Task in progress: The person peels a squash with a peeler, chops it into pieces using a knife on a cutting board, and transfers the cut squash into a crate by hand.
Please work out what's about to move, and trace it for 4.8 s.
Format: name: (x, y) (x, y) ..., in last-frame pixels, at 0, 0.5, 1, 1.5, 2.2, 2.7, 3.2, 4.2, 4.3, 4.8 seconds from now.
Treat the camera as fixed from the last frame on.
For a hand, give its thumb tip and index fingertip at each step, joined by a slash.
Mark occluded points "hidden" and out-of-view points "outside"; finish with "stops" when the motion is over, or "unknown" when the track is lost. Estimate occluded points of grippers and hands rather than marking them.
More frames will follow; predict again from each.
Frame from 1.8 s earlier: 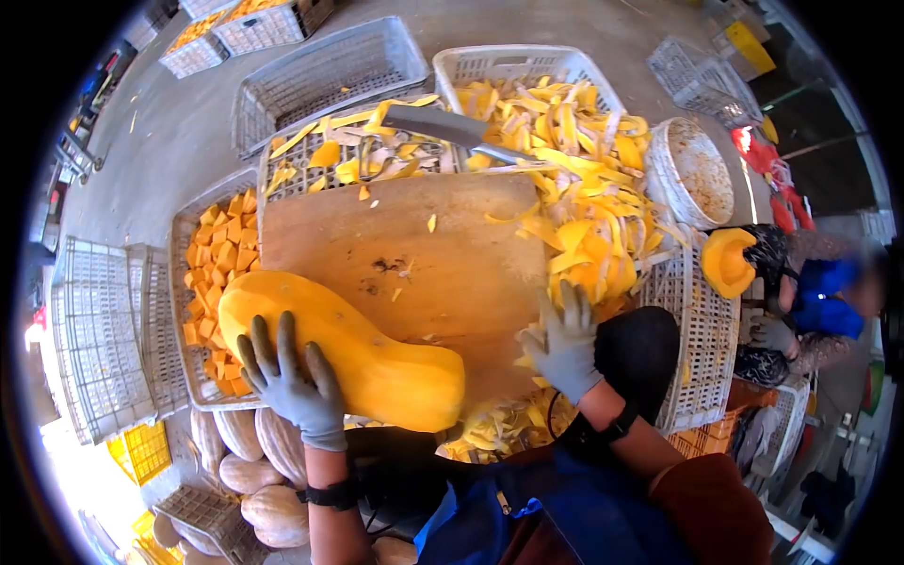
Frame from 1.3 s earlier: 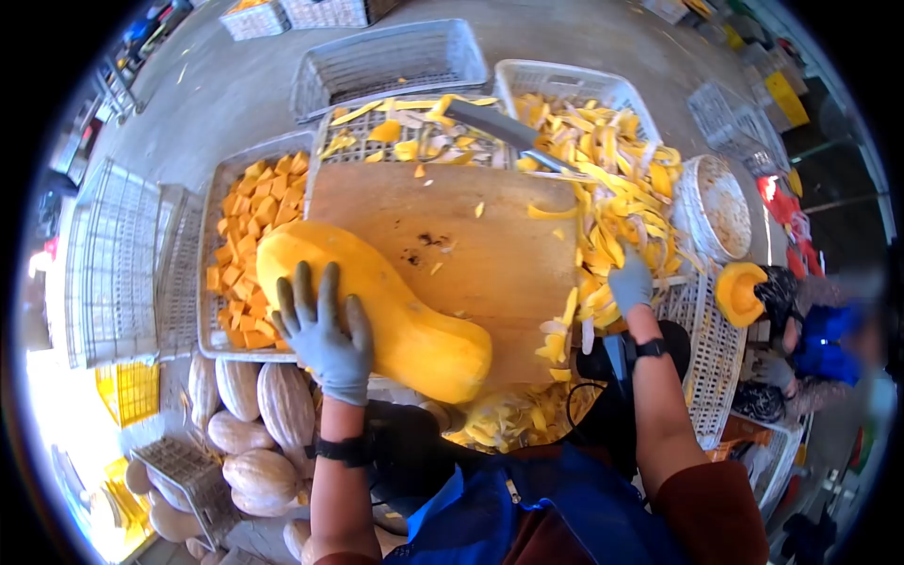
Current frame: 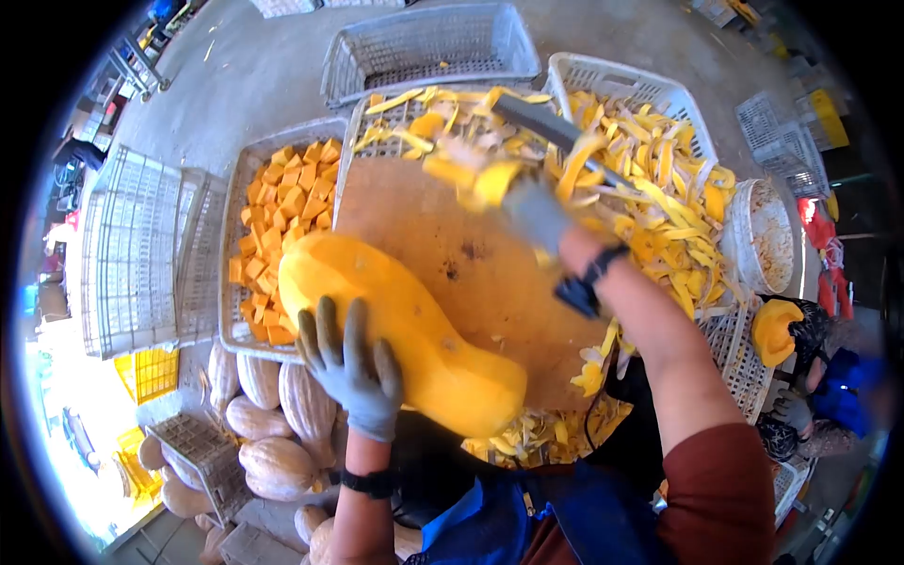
large steel cleaver: (554, 131) (554, 131) (574, 138) (624, 335) (504, 314) (509, 307) (490, 328) (515, 375) (508, 381) (493, 310)
large peeled squash: (395, 332) (399, 332) (402, 327) (444, 306) (444, 303) (438, 316) (390, 352) (456, 319) stops
left hand: (376, 343)/(356, 304) (388, 349)/(361, 307) (337, 230)/(333, 220) (327, 322)/(309, 313) (338, 338)/(313, 324) (311, 370)/(350, 346) (295, 364)/(284, 326) (278, 161)/(289, 111) (357, 90)/(358, 78) (440, 148)/(464, 171)
right hand: (497, 218)/(505, 196) (644, 198)/(651, 189) (617, 184)/(615, 150) (622, 419)/(632, 376) (530, 373)/(537, 358) (535, 364)/(546, 349) (502, 392)/(501, 374) (581, 461)/(601, 425) (578, 466)/(599, 429) (572, 442)/(592, 417)

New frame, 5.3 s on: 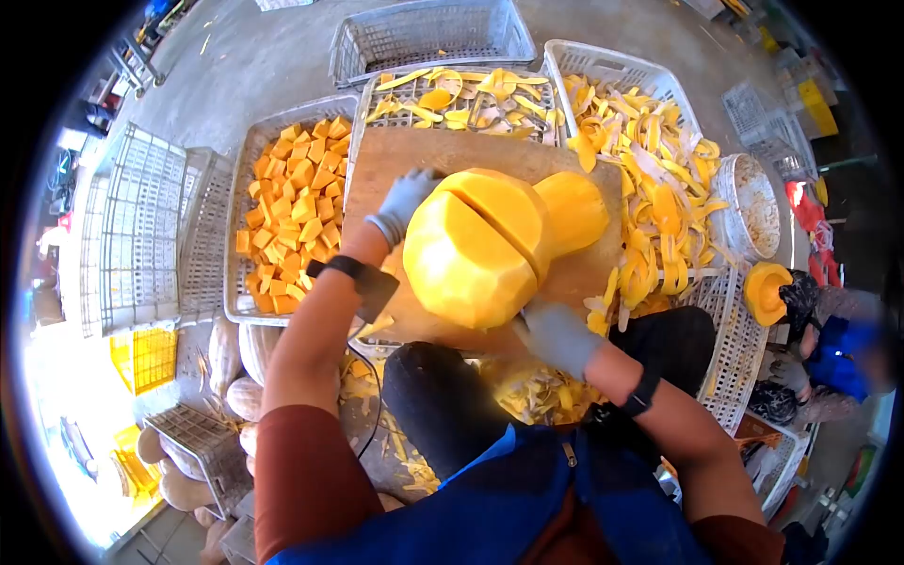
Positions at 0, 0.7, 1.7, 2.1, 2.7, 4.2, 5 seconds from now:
large steel cleaver: (517, 322) (605, 303) hidden hidden hidden (594, 251) (594, 251)
large peeled squash: (476, 247) (511, 290) (506, 276) (533, 303) (489, 328) hidden hidden
squash half with seeds: hidden hidden hidden hidden hidden (762, 366) (742, 396)
squash half with seeds: hidden hidden hidden hidden hidden (742, 416) (765, 414)
left hand: (443, 202)/(449, 189) (518, 203)/(497, 137) (445, 314)/(414, 271) (527, 271)/(502, 198) (474, 313)/(427, 290) (734, 362)/(741, 350) (529, 297)/(529, 283)
right hand: (513, 318)/(520, 306) (622, 383)/(633, 356) (505, 226)/(483, 176) (512, 216)/(485, 178) (536, 283)/(507, 195) (724, 446)/(723, 439) (738, 291)/(747, 282)

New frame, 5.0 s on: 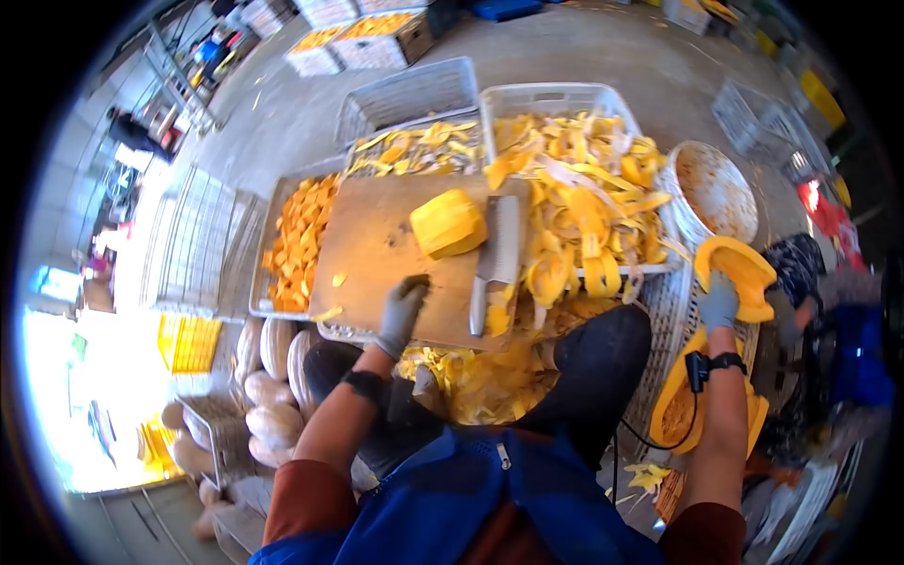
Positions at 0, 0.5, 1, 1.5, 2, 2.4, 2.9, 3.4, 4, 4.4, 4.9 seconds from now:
large steel cleaver: (496, 257) (496, 257) (498, 254) (520, 223) (480, 237) (407, 269) (397, 245) (404, 230) (493, 262) (517, 316) (518, 295)
peeled squash neck piece: (449, 223) (449, 223) (449, 223) (449, 223) (447, 233) (411, 271) (360, 283) (361, 283) (387, 278) (387, 281) (400, 284)
hollowed squash half: (736, 275) (637, 214) (601, 226) stops
left hand: (421, 288)/(426, 279) (403, 291)/(397, 271) (347, 272)/(344, 264) (423, 284)/(414, 271) (428, 218)/(418, 212) (369, 275)/(370, 266) (353, 271)/(339, 258) (353, 271)/(339, 259) (366, 268)/(358, 256) (366, 266)/(358, 252) (377, 271)/(367, 258)
right hand: (699, 288)/(710, 275) (612, 243)/(618, 223) (469, 314)/(473, 276) (510, 284)/(518, 266) (482, 290)/(487, 276) (428, 336)/(436, 321) (412, 279)/(418, 272) (417, 264)/(424, 257) (508, 312)/(498, 315) (527, 360)/(528, 363) (517, 366)/(527, 355)

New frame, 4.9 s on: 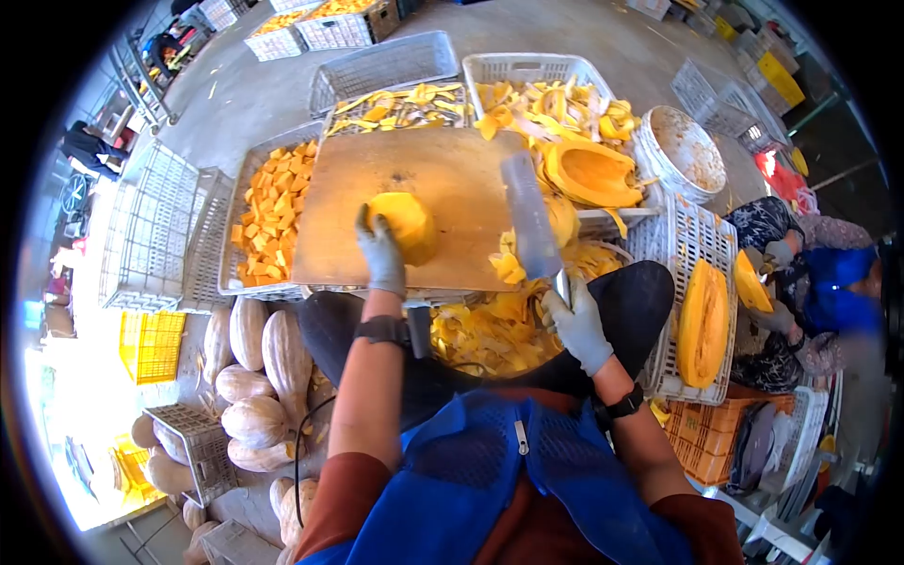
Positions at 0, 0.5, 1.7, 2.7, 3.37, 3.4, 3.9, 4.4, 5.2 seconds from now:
large steel cleaver: (534, 226) (429, 204) (416, 221) (405, 218) (410, 223) (411, 217) (447, 216) (455, 173) (398, 159)
peeled squash neck piece: (401, 229) (409, 227) (415, 226) (414, 227) (415, 216) (414, 217) (416, 213) (401, 190) (389, 190)
left hand: (378, 215)/(364, 204) (372, 208)/(370, 202) (392, 202)/(380, 197) (384, 211)/(377, 215) (384, 210)/(375, 210) (383, 210)/(373, 210) (440, 242)/(380, 211) (413, 228)/(368, 183) (385, 191)/(352, 183)
right hand: (547, 291)/(552, 281) (466, 270)/(479, 254) (439, 267)/(449, 259) (443, 272)/(459, 260) (442, 273)/(453, 261) (447, 270)/(459, 257) (454, 259)/(463, 251) (484, 214)/(485, 203) (440, 196)/(445, 184)

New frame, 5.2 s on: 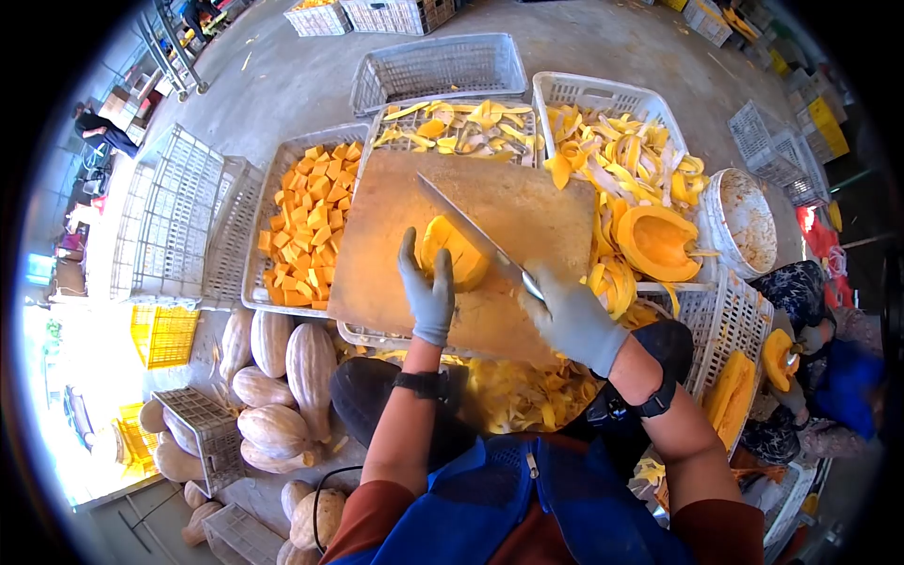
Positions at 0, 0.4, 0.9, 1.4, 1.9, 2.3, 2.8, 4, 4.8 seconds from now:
large steel cleaver: (477, 236) (469, 236) (454, 247) (460, 230) (456, 250) (419, 240) (390, 264) (424, 228) (408, 255)
bunch of squash sticks: hidden hidden hidden hidden hidden hidden (414, 272) (391, 269) (400, 272)
left hand: (450, 253)/(410, 233) (445, 243)/(426, 227) (445, 239)/(424, 224) (421, 249)/(416, 234) (430, 243)/(419, 241) (428, 249)/(418, 245) (434, 284)/(388, 258) (389, 307)/(354, 278) (411, 295)/(372, 264)
right hand: (523, 295)/(529, 277) (516, 291)/(528, 281) (483, 288)/(494, 279) (504, 289)/(517, 279) (505, 311)/(520, 301) (469, 303)/(480, 290) (434, 332)/(444, 318) (445, 277)/(457, 268) (440, 296)/(450, 286)

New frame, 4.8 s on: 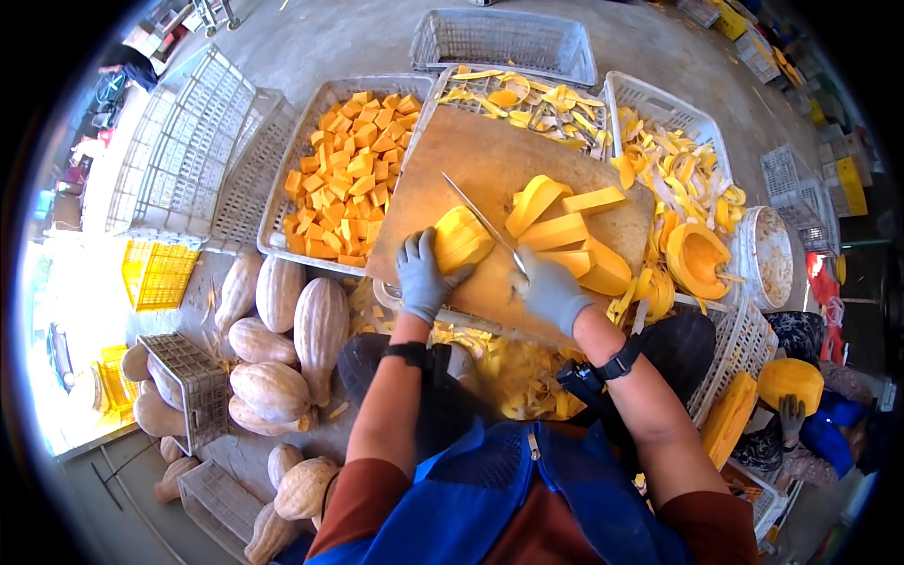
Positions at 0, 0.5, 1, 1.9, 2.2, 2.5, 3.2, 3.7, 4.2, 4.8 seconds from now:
large steel cleaver: (483, 223) (464, 222) (464, 208) (627, 231) (628, 241) (608, 232) (485, 188) (460, 199) (530, 192) (590, 223)
bunch of squash sticks: (552, 230) (552, 230) (552, 230) (552, 230) (566, 225) (496, 220) (466, 226) (457, 229) (441, 227) hidden
thick squash slice: (566, 263) (566, 263) (566, 263) (566, 263) (566, 263) (566, 263) (566, 263) (566, 263) (566, 263) (543, 261)
left hand: (468, 265)/(432, 225) (449, 271)/(423, 240) (457, 273)/(429, 243) (522, 223)/(515, 185) (569, 243)/(571, 192) (498, 236)/(507, 203) (457, 254)/(435, 216) (445, 255)/(430, 225) (504, 254)/(508, 220) (525, 279)/(519, 242)
right hand: (512, 273)/(522, 264) (495, 281)/(506, 274) (498, 278)/(510, 272) (618, 299)/(623, 304) (620, 307)/(620, 303) (603, 303)/(606, 300) (507, 239)/(516, 234) (476, 266)/(489, 263) (545, 268)/(552, 273) (596, 296)/(603, 293)

